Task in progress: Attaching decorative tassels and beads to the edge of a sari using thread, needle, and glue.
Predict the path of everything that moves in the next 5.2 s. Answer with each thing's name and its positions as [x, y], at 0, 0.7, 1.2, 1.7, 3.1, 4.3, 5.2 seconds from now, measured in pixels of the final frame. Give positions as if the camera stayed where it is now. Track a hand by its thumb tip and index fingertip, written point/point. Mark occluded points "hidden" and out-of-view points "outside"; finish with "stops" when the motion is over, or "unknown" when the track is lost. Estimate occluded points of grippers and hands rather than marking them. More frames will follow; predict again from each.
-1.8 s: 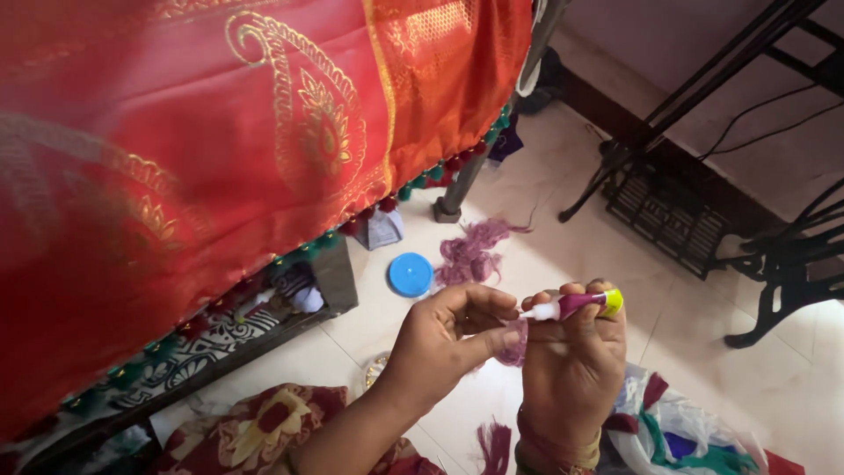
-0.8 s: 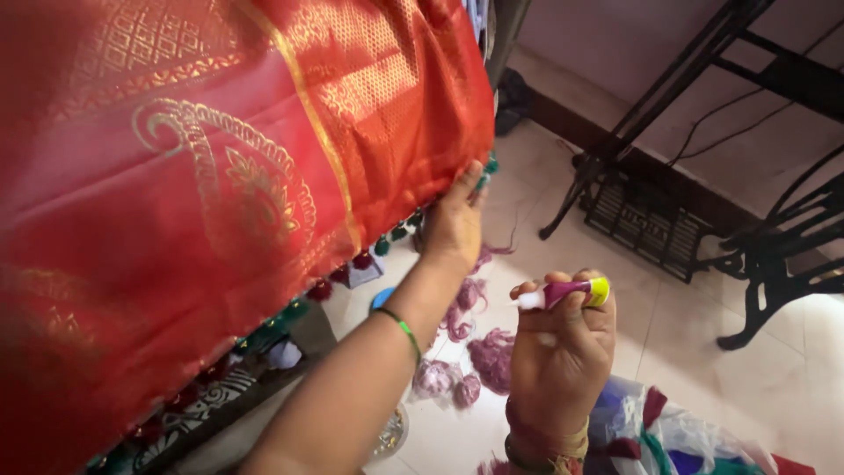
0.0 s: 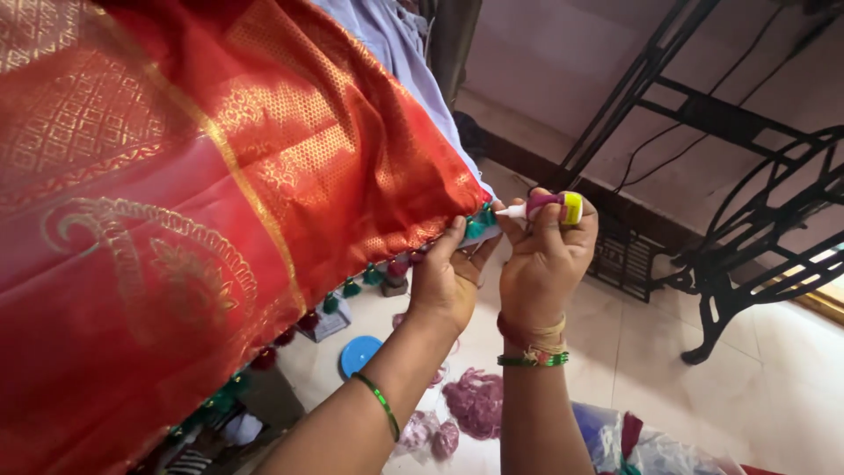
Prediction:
small glue bottle with yellow base: [545, 207] [537, 205] [523, 219] [515, 222] outside outside outside
red and gold sari with tassels: [204, 211] [207, 206] [204, 202] [203, 207] outside stops
left hand: [459, 218]/[463, 201] [454, 219]/[468, 207] [467, 234]/[468, 216] [468, 236]/[470, 221] outside outside outside
right hand: [555, 204]/[561, 196] [542, 202]/[555, 194] [525, 216]/[540, 210] [513, 219]/[529, 212] [358, 446]/[351, 445] outside [298, 461]/[297, 459]

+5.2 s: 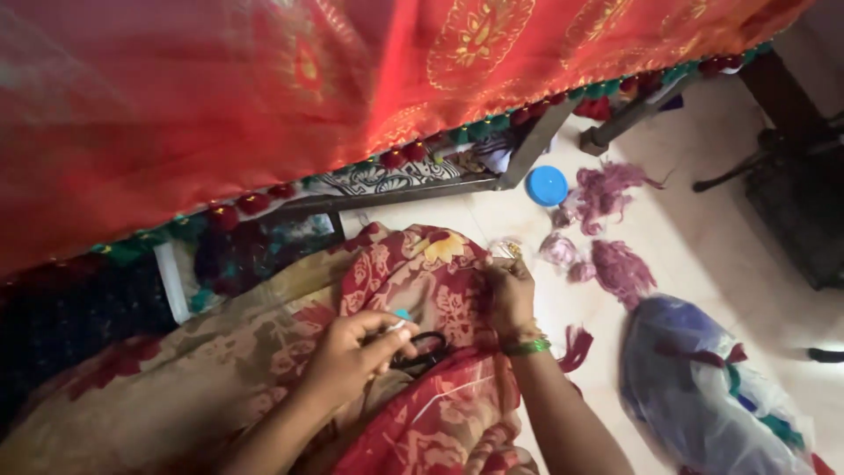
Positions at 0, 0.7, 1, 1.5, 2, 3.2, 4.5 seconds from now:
small glue bottle with yellow base: [393, 330] [373, 304] [360, 292] [453, 303] [414, 302] hidden outside
red and gold sari with tassels: [290, 92] [290, 92] [290, 92] [290, 92] [290, 92] [456, 51] [557, 28]
left hand: [404, 335]/[414, 332] [403, 308]/[401, 306] [389, 297]/[390, 292] [480, 313]/[476, 312] [443, 301]/[433, 322] [579, 127]/[604, 124] [741, 115]/[789, 129]
right hand: [496, 265]/[498, 263] [490, 304]/[492, 307] [535, 293]/[538, 297] [528, 294]/[531, 289] [525, 269]/[525, 259] [547, 342]/[553, 331] outside

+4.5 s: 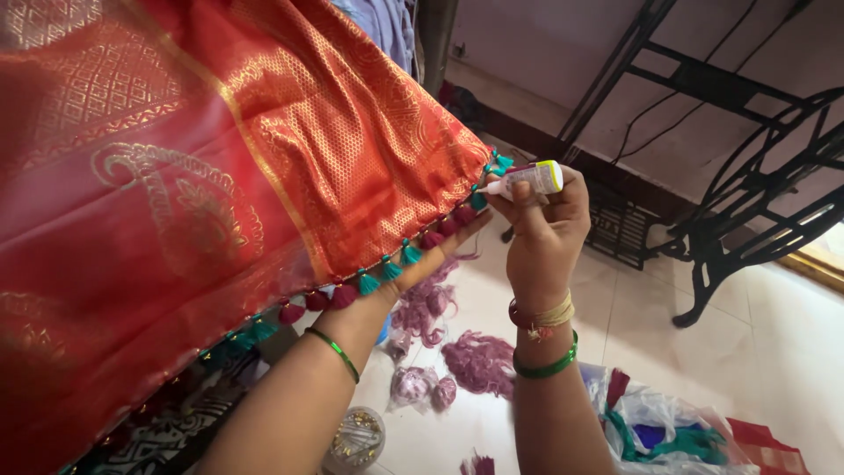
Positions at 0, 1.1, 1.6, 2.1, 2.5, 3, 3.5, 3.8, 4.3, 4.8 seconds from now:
small glue bottle with yellow base: [526, 181] [520, 189] [517, 190] [509, 200] [499, 202] [490, 213] [485, 216] [488, 217] [469, 227] [477, 235]
red and gold sari with tassels: [211, 178] [207, 181] [201, 184] [199, 178] [193, 183] [191, 187] [189, 190] [185, 191] [189, 193] [182, 193]
left hand: [411, 185]/[453, 179] [397, 194]/[452, 196] [409, 203]/[450, 201] [385, 199]/[441, 200] [405, 198]/[451, 196] [445, 232]/[461, 214] [404, 200]/[437, 202] [406, 204]/[438, 208] [412, 205]/[426, 204] [457, 244]/[447, 235]
right hand: [526, 180]/[534, 172] [517, 188]/[526, 182] [514, 189]/[524, 183] [507, 200]/[516, 190] [490, 204]/[502, 194] [489, 212]/[502, 201] [478, 219]/[492, 207] [478, 219]/[492, 208] [464, 231]/[477, 219] [470, 236]/[480, 224]

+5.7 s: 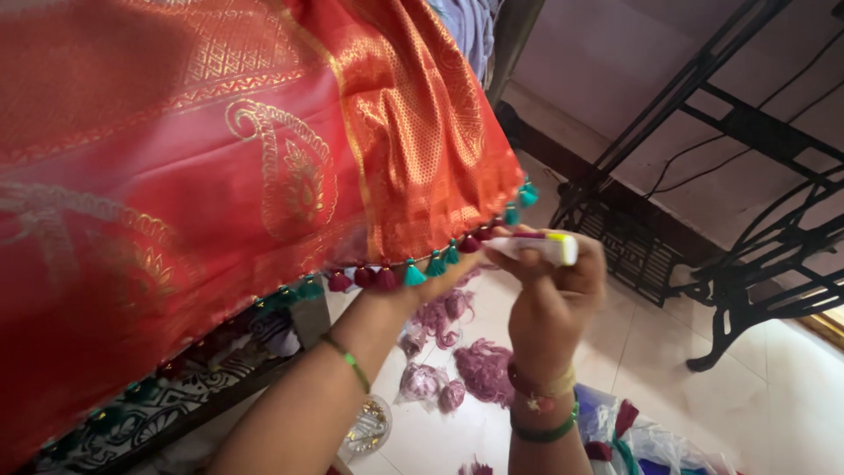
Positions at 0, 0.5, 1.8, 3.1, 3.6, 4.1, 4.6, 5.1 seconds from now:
small glue bottle with yellow base: [535, 247] [531, 258] [493, 263] [517, 261] [502, 257] [511, 262] [476, 270] [471, 277]
red and gold sari with tassels: [244, 165] [227, 168] [223, 175] [246, 184] [241, 184] [235, 185] [233, 189] [228, 193]
left hand: [410, 211]/[452, 207] [362, 234]/[451, 208] [417, 250]/[465, 247] [366, 247]/[418, 235] [362, 243]/[433, 236] [365, 247]/[427, 237] [376, 253]/[427, 241] [386, 271]/[436, 260]
right hand: [530, 248]/[540, 236] [538, 260]/[546, 240] [487, 265]/[500, 251] [529, 264]/[533, 246] [506, 259]/[515, 245] [517, 262]/[525, 249] [474, 272]/[488, 257] [470, 281]/[482, 265]

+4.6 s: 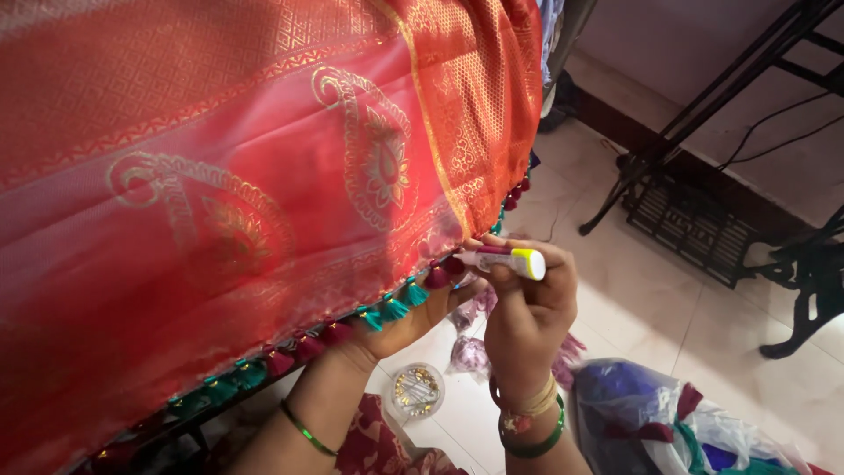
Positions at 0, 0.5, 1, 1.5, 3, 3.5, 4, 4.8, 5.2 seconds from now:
small glue bottle with yellow base: [506, 261] [501, 269] [514, 275] [489, 279] [466, 282] [478, 278] [458, 290] [426, 312] [434, 313]
red and gold sari with tassels: [257, 178] [254, 182] [252, 183] [253, 188] [212, 199] [209, 197] [209, 200] [200, 212] [209, 218]
left hand: [402, 242]/[455, 231] [412, 261]/[464, 250] [411, 253]/[456, 246] [430, 263]/[445, 253] [263, 332]/[340, 273] [256, 336]/[323, 289] [274, 299]/[339, 275] [301, 298]/[362, 280] [317, 297]/[370, 289]
right hand: [504, 264]/[520, 248] [499, 274]/[513, 256] [512, 275]/[523, 259] [481, 284]/[495, 267] [464, 282]/[475, 265] [475, 277]/[486, 262] [459, 291]/[470, 274] [424, 317]/[441, 294] [427, 317]/[444, 295]

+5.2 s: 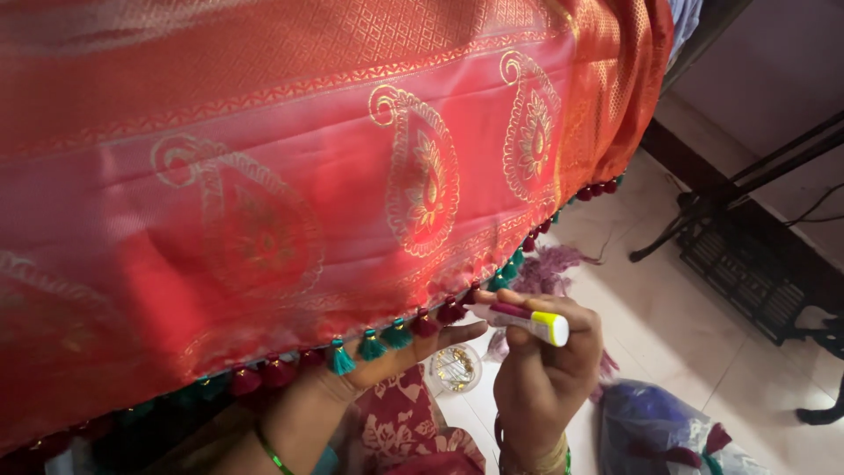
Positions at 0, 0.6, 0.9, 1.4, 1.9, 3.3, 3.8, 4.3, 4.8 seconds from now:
small glue bottle with yellow base: [522, 321] [526, 313] [495, 323] [478, 327] [473, 327] [446, 315] [452, 310] [429, 315] [442, 313]
red and gold sari with tassels: [310, 185] [304, 187] [312, 182] [311, 183] [309, 185] [278, 181] [280, 173] [264, 177] [279, 171]
left hand: [391, 280]/[446, 283] [379, 263]/[447, 266] [400, 302]/[445, 299] [424, 312]/[448, 310] [446, 337]/[450, 313] [401, 293]/[427, 277] [434, 319]/[433, 283] [387, 279]/[415, 271] [397, 283]/[413, 271]
right hand: [515, 323]/[535, 305] [518, 317]/[539, 300] [491, 329]/[511, 310] [476, 333]/[492, 311] [470, 332]/[484, 311] [444, 323]/[457, 299] [442, 319]/[458, 293] [423, 324]/[437, 298] [439, 320]/[452, 298]

